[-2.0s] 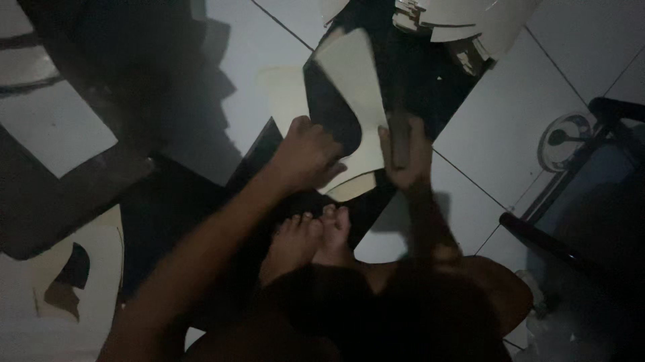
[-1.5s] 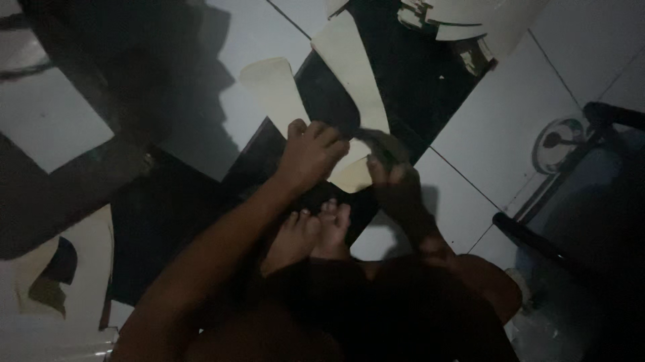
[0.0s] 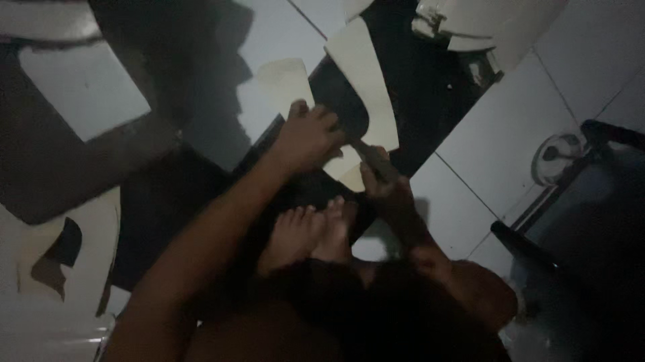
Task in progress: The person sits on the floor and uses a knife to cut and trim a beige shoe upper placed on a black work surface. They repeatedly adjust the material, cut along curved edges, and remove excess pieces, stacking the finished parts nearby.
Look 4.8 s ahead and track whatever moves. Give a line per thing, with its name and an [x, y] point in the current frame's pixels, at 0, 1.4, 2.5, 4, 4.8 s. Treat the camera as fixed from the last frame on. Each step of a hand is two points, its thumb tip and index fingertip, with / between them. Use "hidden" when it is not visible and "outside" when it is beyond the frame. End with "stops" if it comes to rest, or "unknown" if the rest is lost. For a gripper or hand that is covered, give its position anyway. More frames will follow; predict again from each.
beige U-shaped shoe upper with lining: [367, 146] [380, 125] [380, 120] [379, 131] [380, 128]
small dark cobbler's hammer: [379, 166] [391, 158] [383, 161] [373, 168] [367, 166]
left hand: [334, 156]/[336, 146] [354, 155]/[355, 143] [345, 157]/[348, 153] [331, 154]/[335, 152] [326, 153]/[329, 149]
right hand: [363, 171]/[362, 159] [381, 160]/[385, 149] [370, 167]/[370, 153] [362, 167]/[363, 153] [355, 168]/[353, 158]

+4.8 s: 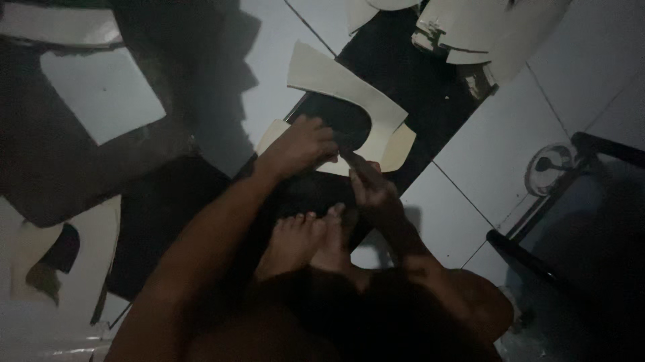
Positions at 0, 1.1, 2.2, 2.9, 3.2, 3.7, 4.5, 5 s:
beige U-shaped shoe upper with lining: [380, 137] [388, 131] [404, 130] [402, 124] stops
small dark cobbler's hammer: [367, 173] [387, 172] [376, 180] [376, 179] [372, 177] [356, 179] [343, 179] [341, 178]
left hand: [327, 159]/[329, 155] [339, 157]/[337, 147] [344, 163]/[346, 158] [333, 163]/[335, 159] [325, 163]/[325, 157] [326, 163]/[321, 157] [312, 161]/[308, 159] [308, 172]/[306, 162]
right hand: [354, 175]/[353, 164] [371, 173]/[371, 165] [368, 180]/[368, 170] [363, 178]/[361, 166] [363, 176]/[363, 160] [357, 182]/[353, 172] [339, 181]/[339, 164] [333, 188]/[327, 166]

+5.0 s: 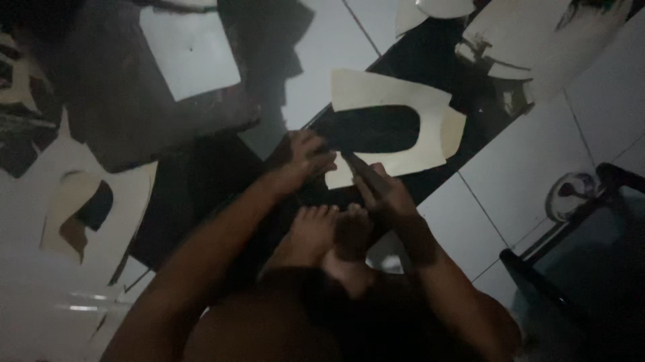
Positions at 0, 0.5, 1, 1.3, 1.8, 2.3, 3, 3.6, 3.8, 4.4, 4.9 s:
beige U-shaped shoe upper with lining: [429, 131] [431, 133] [424, 138] [428, 138] [460, 161] [444, 237] [384, 142] [366, 139] [365, 141] [371, 160] [366, 156]
small dark cobbler's hammer: [368, 176] [361, 170] [418, 212] [428, 225] [447, 208] stops
left hand: [330, 170]/[330, 160] [333, 170]/[322, 154] [343, 190]/[348, 155] [353, 194]/[359, 158] [367, 226]/[374, 185] [396, 258]/[416, 233] [367, 140]/[373, 129] [342, 141]/[327, 147] [336, 142]/[339, 112] [350, 157]/[345, 155] [345, 152]/[344, 144]
right hand: [356, 186]/[353, 164] [348, 178]/[346, 150] [406, 221]/[422, 211] [421, 241]/[430, 230] [488, 154]/[459, 141] [463, 248]/[464, 216] [396, 142]/[399, 140] [382, 155]/[395, 153] [377, 175]/[393, 167] [378, 166]/[380, 164] [369, 174]/[370, 166]

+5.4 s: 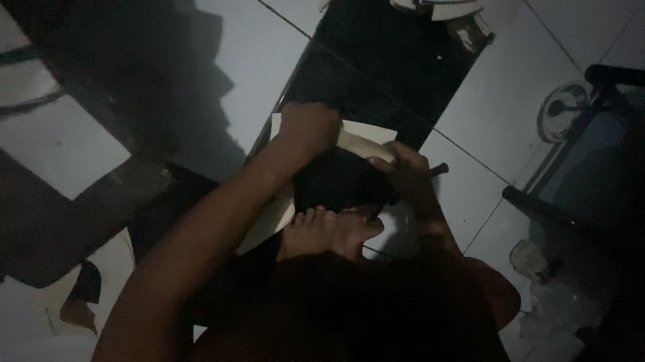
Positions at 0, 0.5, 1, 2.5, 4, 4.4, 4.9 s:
beige U-shaped shoe upper with lining: [317, 143] [316, 139] [312, 139] [310, 137] [310, 136] [340, 105] [339, 105]
left hand: [335, 140]/[329, 135] [335, 144]/[327, 131] [335, 146]/[328, 132] [328, 127]/[317, 130] [288, 149]/[280, 142] [322, 125]/[307, 92] [326, 125]/[323, 111]
right hand: [368, 156]/[380, 148] [374, 156]/[384, 141] [385, 166]/[380, 158] [353, 152]/[349, 146] [351, 157]/[362, 152] [372, 153]/[378, 161] [364, 151]/[367, 143]

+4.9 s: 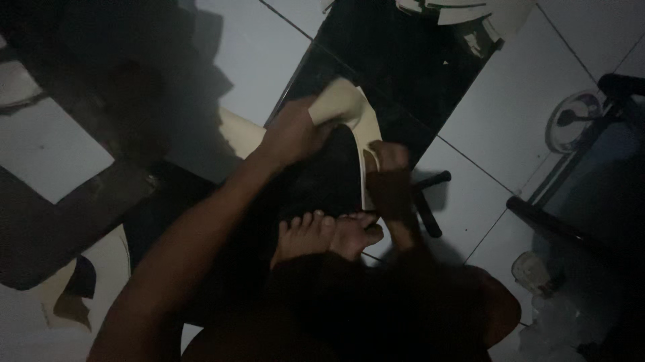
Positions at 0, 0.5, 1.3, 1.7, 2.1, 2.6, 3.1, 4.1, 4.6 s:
beige U-shaped shoe upper with lining: [345, 109] [340, 129] [341, 120] [338, 120] [346, 130] [351, 123] [348, 127] [338, 121] [336, 119]
left hand: [331, 127]/[329, 113] [319, 152]/[336, 136] [322, 129]/[314, 121] [327, 127]/[314, 110] [351, 134]/[351, 92] [342, 145]/[339, 124] [350, 116]/[334, 120] [331, 125]/[316, 103] [326, 128]/[307, 100]
right hand: [369, 155]/[372, 146] [362, 149]/[376, 124] [358, 149]/[357, 144] [356, 143]/[357, 138] [356, 145]/[355, 140] [357, 144]/[361, 136] [357, 149]/[356, 141] [348, 136]/[343, 127] [348, 134]/[346, 126]

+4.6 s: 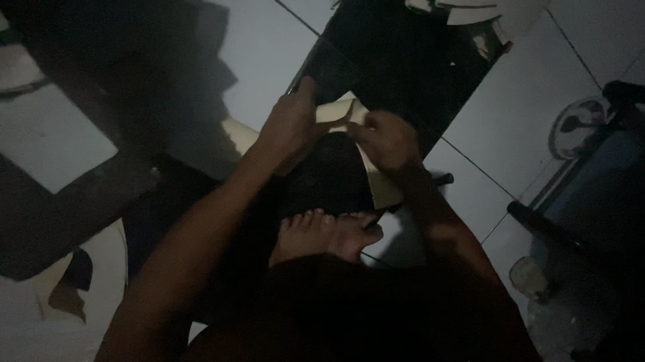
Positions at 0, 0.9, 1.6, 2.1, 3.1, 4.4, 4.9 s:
beige U-shaped shoe upper with lining: [343, 119] [344, 117] [371, 116] [361, 111] [359, 132] [355, 140] [365, 168]
left hand: [333, 128]/[314, 98] [337, 122]/[314, 98] [360, 107]/[367, 85] [336, 98]/[337, 79] [345, 121]/[341, 112] [295, 147]/[296, 144] [308, 122]/[306, 114]
right hand: [353, 134]/[352, 127] [358, 139]/[356, 117] [375, 132]/[376, 128] [366, 132]/[372, 131] [357, 149]/[356, 142] [332, 127]/[339, 100] [354, 141]/[363, 133]

